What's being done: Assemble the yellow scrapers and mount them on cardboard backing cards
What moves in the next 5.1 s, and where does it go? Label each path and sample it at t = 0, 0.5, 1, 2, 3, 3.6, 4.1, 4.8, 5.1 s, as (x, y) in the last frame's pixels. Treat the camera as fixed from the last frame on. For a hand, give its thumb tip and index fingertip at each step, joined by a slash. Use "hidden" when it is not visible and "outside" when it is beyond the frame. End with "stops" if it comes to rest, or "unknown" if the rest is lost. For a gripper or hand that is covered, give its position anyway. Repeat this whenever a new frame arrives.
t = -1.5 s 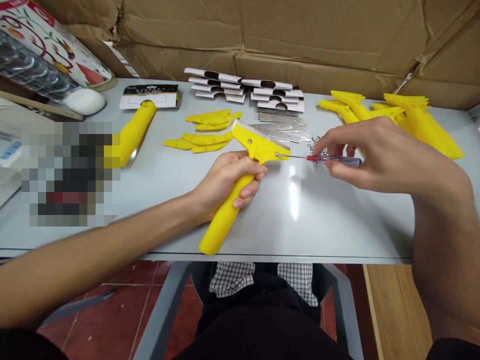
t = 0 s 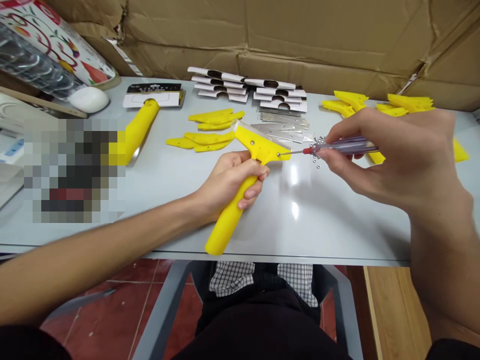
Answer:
right hand: (329, 150)/(333, 150) (328, 148)/(334, 146) (330, 151)/(337, 149) (325, 150)/(338, 141) (327, 152)/(333, 141) (329, 153)/(329, 153) (330, 155)/(321, 158) (334, 142)/(331, 149) (331, 146)/(326, 145)

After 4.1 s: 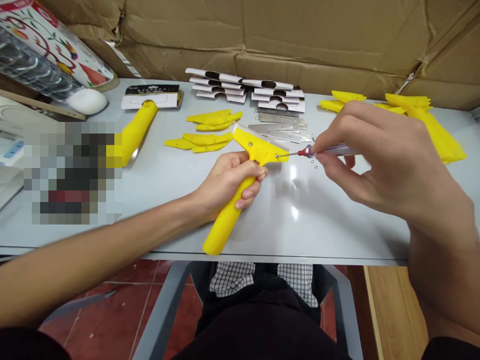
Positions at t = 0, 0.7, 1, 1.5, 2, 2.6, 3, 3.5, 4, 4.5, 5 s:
clear-handled screwdriver with red collar: (321, 151) (325, 142) (326, 140) (323, 145) (322, 145) (321, 153) (327, 148) (327, 149) (327, 149) (327, 150) (326, 153)
right hand: (327, 155)/(318, 158) (331, 142)/(328, 148) (328, 146)/(322, 145) (326, 144)/(324, 144) (331, 152)/(323, 159) (320, 154)/(316, 157) (326, 155)/(325, 147) (322, 156)/(330, 145) unknown

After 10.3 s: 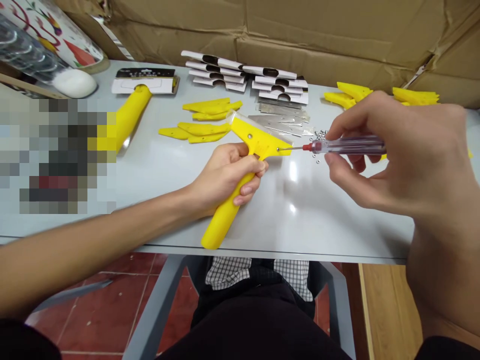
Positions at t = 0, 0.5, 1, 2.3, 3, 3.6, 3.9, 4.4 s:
yellow scraper: (247, 178) (247, 178) (248, 180) (245, 179) (242, 174) (241, 163) (242, 158) (244, 158)
clear-handled screwdriver with red collar: hidden hidden hidden (326, 157) (342, 164) (351, 168) stops
left hand: (271, 171)/(258, 173) (272, 170)/(258, 173) (273, 174)/(260, 174) (276, 167)/(259, 170) (270, 161)/(258, 167) (251, 135)/(255, 142) (244, 137)/(252, 141) (250, 136)/(254, 138)
right hand: (333, 152)/(329, 140) (333, 149)/(333, 138) (320, 145)/(334, 139) (327, 159)/(316, 149) unknown

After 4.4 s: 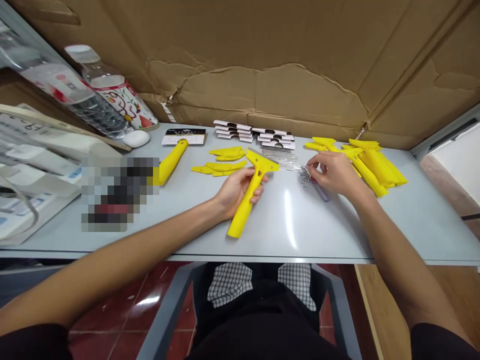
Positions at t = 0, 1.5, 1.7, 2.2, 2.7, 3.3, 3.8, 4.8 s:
yellow scraper: (253, 185) (256, 191) (257, 192) (258, 193) (258, 196) (261, 200) stops
small metal nut: hidden hidden hidden hidden (307, 166) (284, 178) stops
left hand: (257, 170)/(260, 172) (272, 174)/(268, 171) (272, 176)/(270, 174) (272, 178)/(272, 175) (273, 179)/(273, 178) (278, 181)/(274, 179) stops
right hand: (311, 167)/(309, 169) (308, 186)/(308, 191) (308, 187)/(309, 192) (310, 187)/(309, 192) (305, 167)/(308, 170) (281, 178)/(283, 181) (279, 180)/(283, 182) (278, 181)/(283, 179)

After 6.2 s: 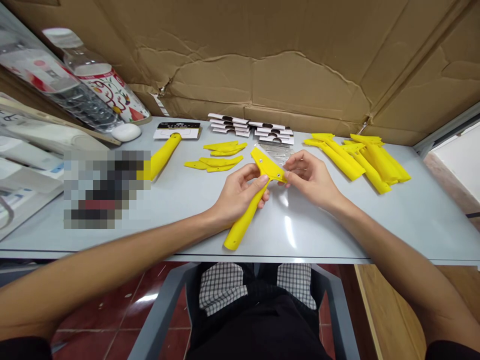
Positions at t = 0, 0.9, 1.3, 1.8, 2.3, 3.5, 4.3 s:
yellow scraper: (257, 196) (256, 187) (252, 181) (252, 180) (253, 182) (257, 177) (256, 198)
clear-handled screwdriver with red collar: (320, 187) (320, 187) (328, 187) (326, 179) (321, 176) hidden hidden
left hand: (274, 177)/(270, 175) (262, 189)/(273, 167) (259, 183)/(266, 160) (260, 182)/(267, 168) (261, 183)/(269, 170) (266, 177)/(272, 163) (271, 188)/(273, 179)
right hand: (280, 177)/(289, 167) (313, 163)/(316, 164) (322, 182)/(320, 175) (318, 174)/(316, 178) (316, 175)/(313, 179) (315, 175)/(317, 184) (316, 170)/(314, 178)

